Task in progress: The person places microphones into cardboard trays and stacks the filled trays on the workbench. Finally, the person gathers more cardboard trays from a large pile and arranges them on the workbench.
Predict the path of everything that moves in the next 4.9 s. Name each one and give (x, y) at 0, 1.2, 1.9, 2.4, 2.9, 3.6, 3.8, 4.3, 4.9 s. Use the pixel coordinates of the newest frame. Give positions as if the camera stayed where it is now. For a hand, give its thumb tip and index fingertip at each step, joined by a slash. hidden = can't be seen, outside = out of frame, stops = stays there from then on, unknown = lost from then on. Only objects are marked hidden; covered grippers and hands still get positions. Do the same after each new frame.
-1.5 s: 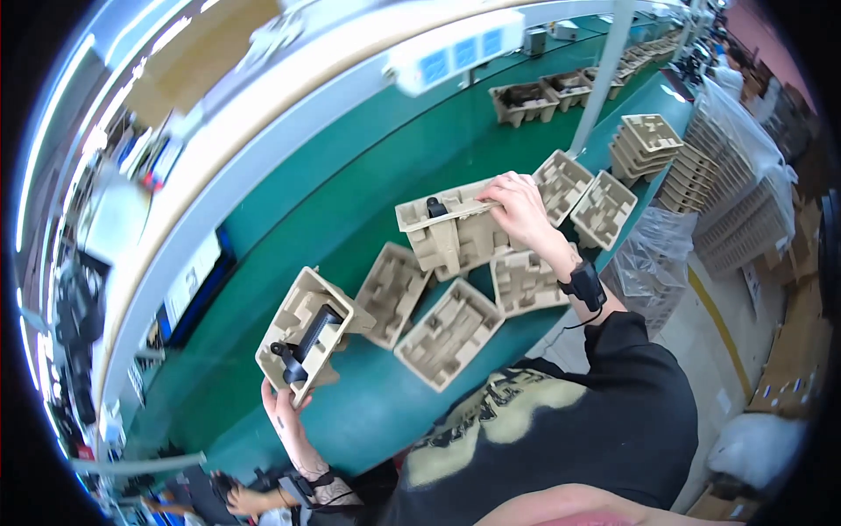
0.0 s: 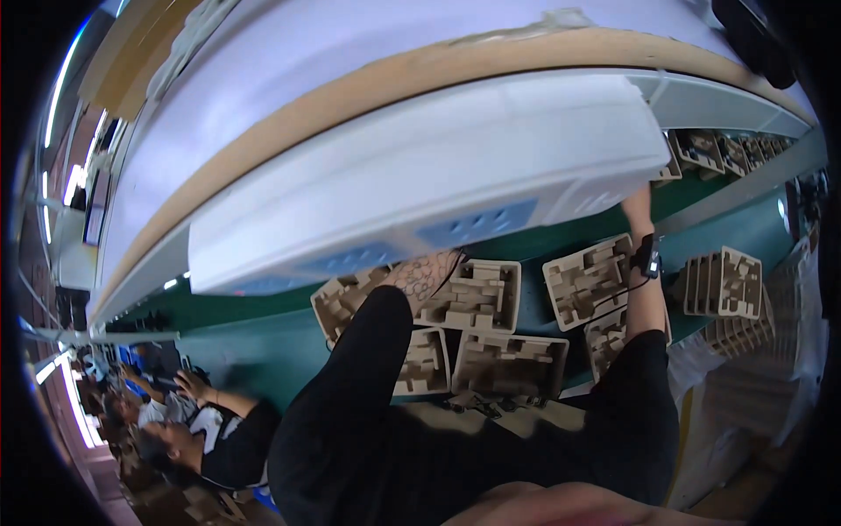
molded cardboard tray: (347, 302) (298, 327) (274, 324) (270, 326) (239, 348) stops
molded cardboard tray: (420, 362) (324, 385) (307, 370) (299, 368) (261, 384) stops
molded cardboard tray: (510, 366) (415, 383) (356, 375) (353, 366) (323, 395) stops
molded cardboard tray: (473, 295) (381, 305) (352, 302) (351, 299) (325, 317) stops
black microphone with shock mount: hidden (174, 378) (174, 378) (174, 378) (190, 377) (216, 376) (255, 383) (250, 321) (263, 322)
left hand: (521, 206)/(543, 187) (323, 360)/(315, 330) (309, 349)/(296, 325) (306, 348)/(290, 324) (258, 391)/(247, 381) (215, 402)/(211, 396) (270, 386)/(280, 379) (251, 374)/(261, 371) (247, 330)/(238, 322)
right hand: (619, 183)/(620, 169) (415, 357)/(396, 316) (354, 335)/(351, 315) (357, 328)/(354, 311) (329, 332)/(323, 317) (289, 383)/(283, 351) (262, 409)/(247, 371) (280, 329)/(260, 319) (271, 333)/(272, 311)

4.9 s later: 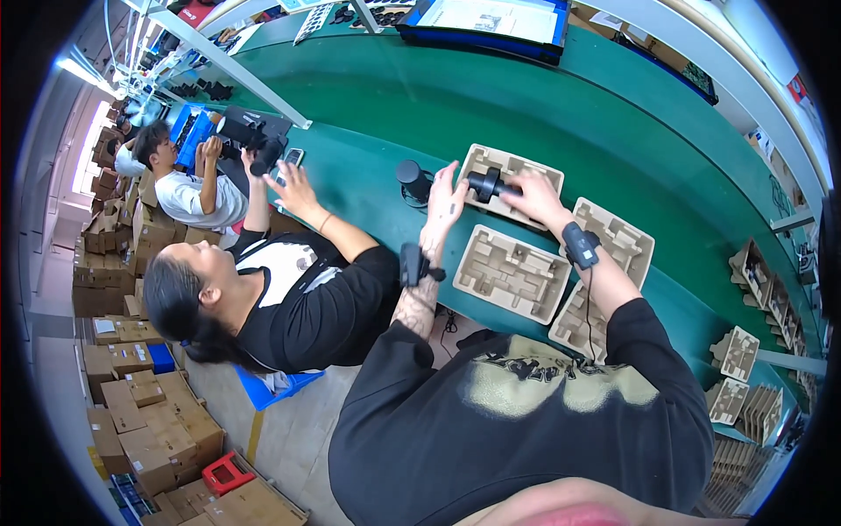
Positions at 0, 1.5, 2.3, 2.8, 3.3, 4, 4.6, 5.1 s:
molded cardboard tray: (513, 185) (513, 185) (520, 209) (536, 216) (529, 218) (555, 166) (702, 226) (765, 295)
molded cardboard tray: (513, 272) (513, 272) (517, 287) (431, 237) (447, 174) (481, 124) (660, 174) (744, 259)
black microphone with shock mount: (494, 185) (505, 217) (510, 209) (526, 217) (521, 219) (549, 169) (698, 225) (766, 301)
black microphone with shock mount: (415, 183) (488, 287) (508, 283) (425, 241) (441, 178) (471, 126) (659, 178) (748, 269)
left hand: (456, 178)/(450, 160) (465, 289)/(466, 279) (478, 284)/(466, 255) (400, 246)/(382, 226) (416, 177)/(407, 157) (502, 138)/(486, 139) (681, 212)/(676, 206) (583, 283)/(610, 267)
right hand: (503, 206)/(509, 182) (506, 322)/(503, 279) (540, 242)/(540, 231) (565, 253)/(561, 253) (560, 257)/(551, 255) (638, 331)/(646, 325) (630, 335)/(644, 330) (654, 362)/(657, 346)

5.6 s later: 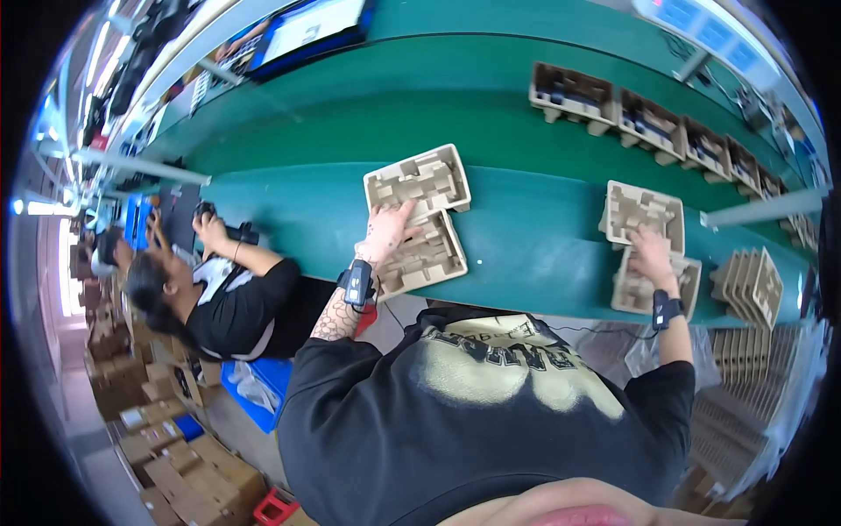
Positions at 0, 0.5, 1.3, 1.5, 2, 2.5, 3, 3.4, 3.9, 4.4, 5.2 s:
molded cardboard tray: (420, 256) (362, 236) (425, 282) stops
molded cardboard tray: (417, 181) (349, 168) (428, 185) stops
molded cardboard tray: (644, 217) (452, 160) (536, 167) stops
molded cardboard tray: (654, 283) (460, 232) (547, 249) (574, 256) stops
molded cardboard tray: (767, 287) (767, 287) (767, 287) (794, 308) (708, 286) (719, 317) (728, 320) (729, 292) (694, 306) (665, 265) (678, 214)
molded cardboard tray: hidden hidden hidden hidden hidden hidden hidden hidden hidden (723, 290) (757, 304)
molded cardboard tray: hidden hidden hidden hidden hidden hidden hidden hidden hidden (698, 279) (750, 316)
molded cardboard tray: hidden hidden hidden hidden hidden hidden hidden hidden hidden (710, 284) (761, 327)
left hand: (416, 229)/(414, 198) (361, 214)/(364, 182) (513, 283)/(518, 234) (628, 363)/(637, 332) (689, 259)/(676, 247) (701, 306)/(683, 311) (710, 304)/(691, 315) (703, 324)/(684, 337) (698, 289)/(684, 283) (686, 257)/(673, 247) (694, 199)/(681, 184)
right hand: (633, 259)/(630, 235) (430, 205)/(425, 184) (712, 229)/(738, 207) (783, 308)/(789, 307) (748, 292)/(759, 280) (755, 302)/(756, 295) (760, 294)/(759, 287) (759, 281)/(760, 265) (726, 328)/(727, 282) (693, 316)/(710, 262) (744, 356)/(762, 303)

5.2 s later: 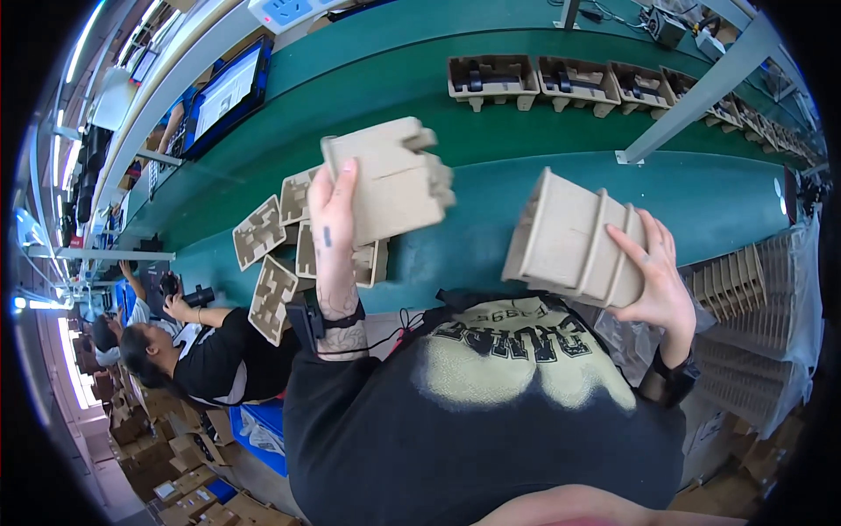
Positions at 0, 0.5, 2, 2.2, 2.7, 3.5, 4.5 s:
molded cardboard tray: (384, 181) (414, 196) stops
molded cardboard tray: (555, 234) (569, 217) (502, 281) (497, 274) (497, 264) (525, 275) (525, 275)
molded cardboard tray: (599, 251) (604, 256) (648, 169) (626, 196) (647, 208) (646, 202) (643, 185)
molded cardboard tray: (629, 260) (628, 273) (666, 236) (629, 239) (647, 250) (696, 210) (703, 191)
left hand: (377, 163)/(379, 153) (489, 184)/(475, 179) (521, 286)/(504, 290) (526, 279)/(509, 283) (551, 254)/(532, 258) (658, 193)/(655, 199) (646, 170)/(644, 168)
right hand: (619, 305)/(611, 227) (608, 308)/(621, 238) (634, 255)/(689, 212) (624, 254)/(676, 223) (641, 265)/(697, 239) (685, 245)/(683, 187) (695, 233)/(691, 174)

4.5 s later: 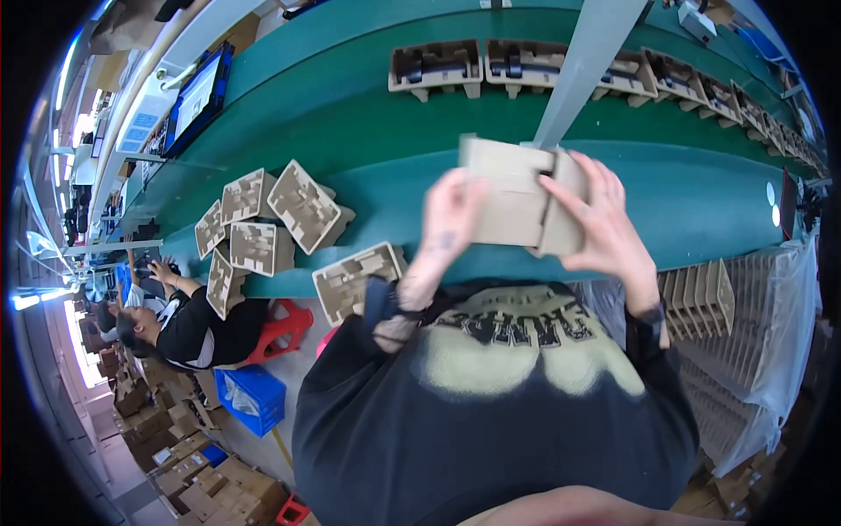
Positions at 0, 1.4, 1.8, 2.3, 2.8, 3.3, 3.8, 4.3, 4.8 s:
molded cardboard tray: (221, 284) (221, 284) (221, 284) (227, 281) (233, 270) (225, 268) stops
molded cardboard tray: (244, 196) (244, 196) (244, 196) (244, 196) (248, 207) (246, 214) stops
molded cardboard tray: (305, 205) (305, 205) (325, 188) (330, 191) (330, 183) (322, 189) (301, 202) stops
molded cardboard tray: (356, 281) (363, 281) (346, 254) (346, 254) (346, 254) (342, 254) (326, 252) (312, 255) (299, 258)
molded cardboard tray: (505, 192) (402, 173) (413, 162) (413, 162) (413, 162) (413, 162) (413, 162) (415, 161) (400, 162)
molded cardboard tray: (564, 204) (427, 254) (427, 254) (427, 254) (427, 254) (427, 254) (427, 254) (432, 240) (408, 229)
left hand: (482, 180)/(487, 176) (333, 304)/(317, 302) (287, 296)/(277, 288) (239, 261)/(240, 264) (250, 271)/(245, 267) (240, 267)/(234, 263) (318, 257)/(315, 232) (305, 272)/(297, 245) (264, 276)/(259, 256)
right hand: (568, 252)/(549, 181) (398, 179)/(390, 153) (362, 197)/(356, 203) (303, 211)/(303, 192) (280, 218)/(287, 211) (309, 225)/(303, 198) (344, 216)/(326, 176) (430, 231)/(426, 177) (402, 223)/(374, 177)

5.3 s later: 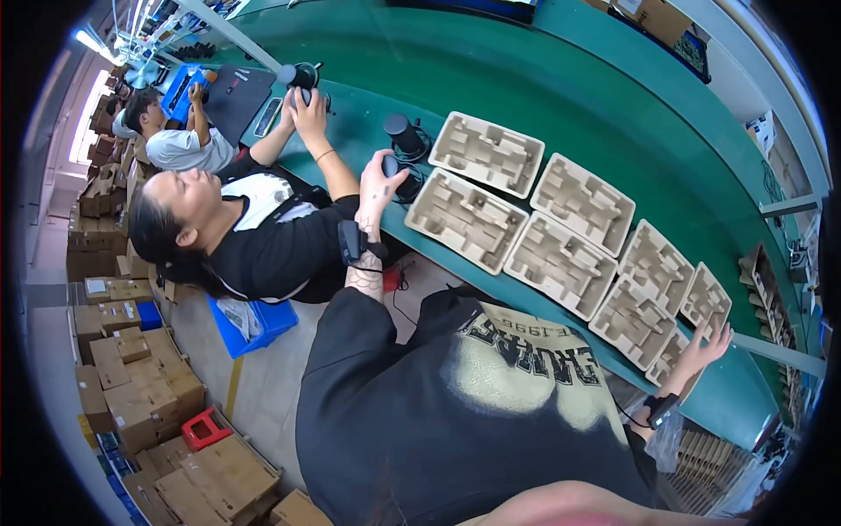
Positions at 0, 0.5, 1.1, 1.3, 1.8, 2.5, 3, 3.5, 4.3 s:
molded cardboard tray: (486, 153) (486, 153) (486, 153) (486, 153) (486, 153) (490, 143) (547, 108) (691, 176) (784, 282)
molded cardboard tray: (582, 203) (582, 203) (582, 203) (582, 203) (582, 203) (586, 202) (647, 142) (736, 238) (800, 321)
black microphone with shock mount: (401, 178) (449, 216) (471, 148) (475, 153) (475, 153) (478, 147) (529, 97) (683, 171) (781, 283)
black microphone with shock mount: (407, 137) (407, 137) (410, 133) (366, 105) (570, 182) (573, 201) (638, 140) (732, 238) (797, 321)
left hand: (391, 167)/(374, 149) (442, 216)/(469, 229) (413, 119)/(397, 106) (350, 120)/(338, 121) (463, 158)/(475, 165) (547, 176)/(529, 171) (558, 107)/(545, 109) (677, 176)/(666, 168) (631, 94)/(640, 78)
right hand: (698, 327)/(719, 319) (454, 266)/(451, 197) (491, 170)/(488, 139) (503, 201)/(511, 170) (578, 221)/(588, 183) (594, 270)/(611, 253) (614, 432)/(615, 427) (587, 429)/(584, 427) (686, 388)/(715, 376)

